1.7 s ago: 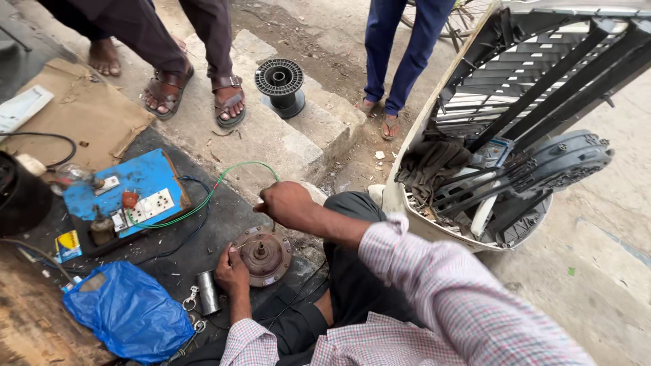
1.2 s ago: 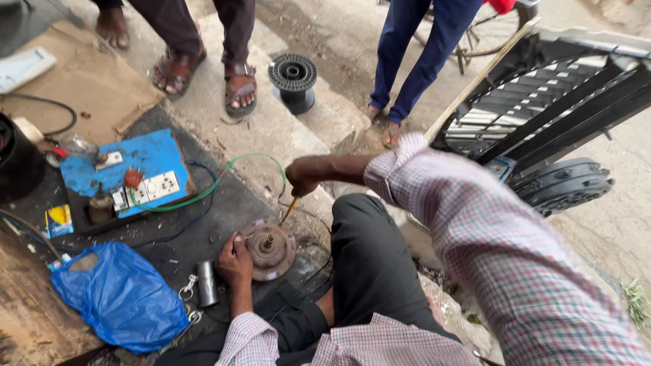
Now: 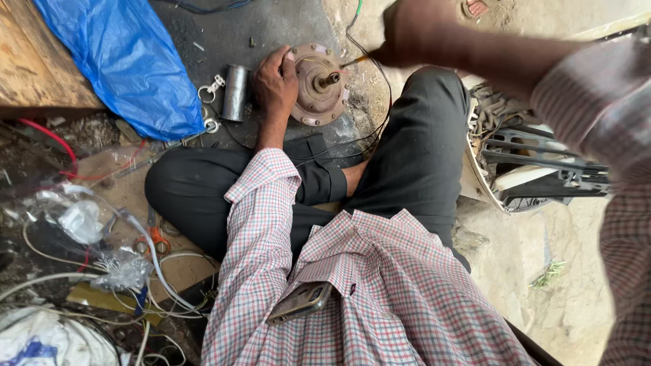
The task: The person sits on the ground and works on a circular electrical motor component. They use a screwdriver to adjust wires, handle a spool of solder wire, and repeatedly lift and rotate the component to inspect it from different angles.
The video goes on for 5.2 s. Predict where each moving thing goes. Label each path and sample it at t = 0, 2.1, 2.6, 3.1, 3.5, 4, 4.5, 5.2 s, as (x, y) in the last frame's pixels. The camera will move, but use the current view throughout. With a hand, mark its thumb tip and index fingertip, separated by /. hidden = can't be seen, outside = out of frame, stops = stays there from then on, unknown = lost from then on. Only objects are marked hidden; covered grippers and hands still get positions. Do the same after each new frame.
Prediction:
round rusty motor housing: (316, 85) (317, 82) (317, 82) (317, 82) (323, 82) (325, 79) (329, 77) (330, 80)
screwdriver with green handle and yellow shaft: (374, 54) (398, 32) (424, 38) (402, 38) (376, 33) (412, 47) (412, 38) (409, 29)
left hand: (289, 52)/(286, 45) (330, 50)/(330, 48) (343, 51)/(344, 46) unknown
right hand: (387, 53)/(408, 50) (398, 28)/(401, 26) (437, 30)/(453, 16) (419, 37)/(436, 14) (390, 26)/(410, 7) (414, 47)/(435, 25) (412, 32)/(438, 7) (457, 0)/(433, 8)

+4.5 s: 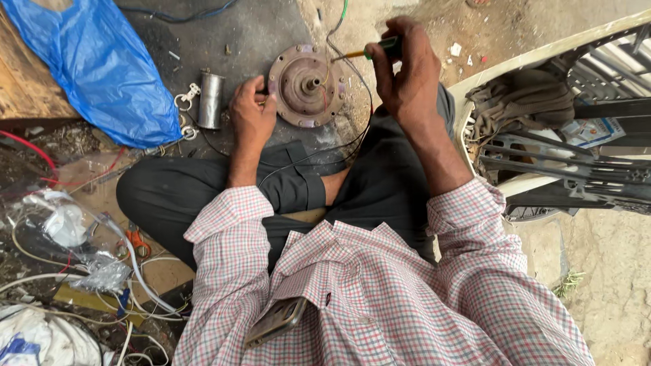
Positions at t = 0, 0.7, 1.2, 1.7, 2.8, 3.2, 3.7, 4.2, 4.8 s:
screwdriver with green handle and yellow shaft: (368, 52) (363, 43) (357, 47) (354, 49) (341, 38) (330, 36) (322, 36) (321, 39) hidden
shiny metal cylinder: (211, 100) (211, 100) (211, 100) (211, 100) (206, 95) (197, 102) (203, 80) (231, 33) (233, 27)
left hand: (272, 96)/(260, 76) (274, 73)/(270, 66) (274, 72)/(270, 66) (274, 75)/(270, 70) (221, 116)/(193, 94) (202, 108)/(190, 100) (211, 91)/(195, 77) (240, 56)/(221, 29) (242, 49)/(222, 18)
right hand: (368, 45)/(390, 21) (405, 15)/(387, 22) (391, 26)/(373, 28) (392, 27)/(378, 44) (331, 45)/(332, 43) (321, 46)/(321, 43) (317, 50)/(315, 41) (317, 48)/(318, 44) (315, 49)/(316, 47)

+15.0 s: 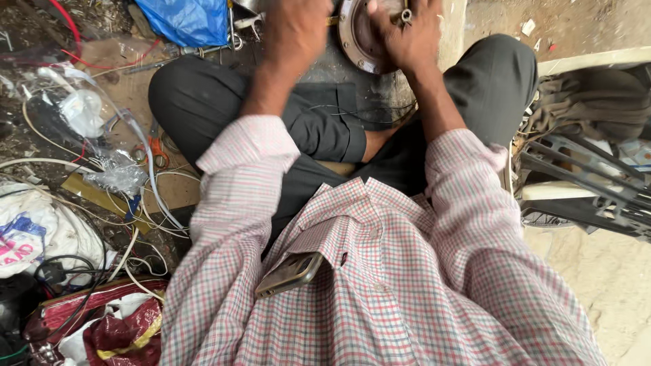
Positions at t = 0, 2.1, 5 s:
round rusty motor housing: (378, 30) (381, 2) (433, 20)
left hand: (322, 2)/(318, 2) outside unknown
right hand: (372, 10)/outside outside (427, 6)/outside

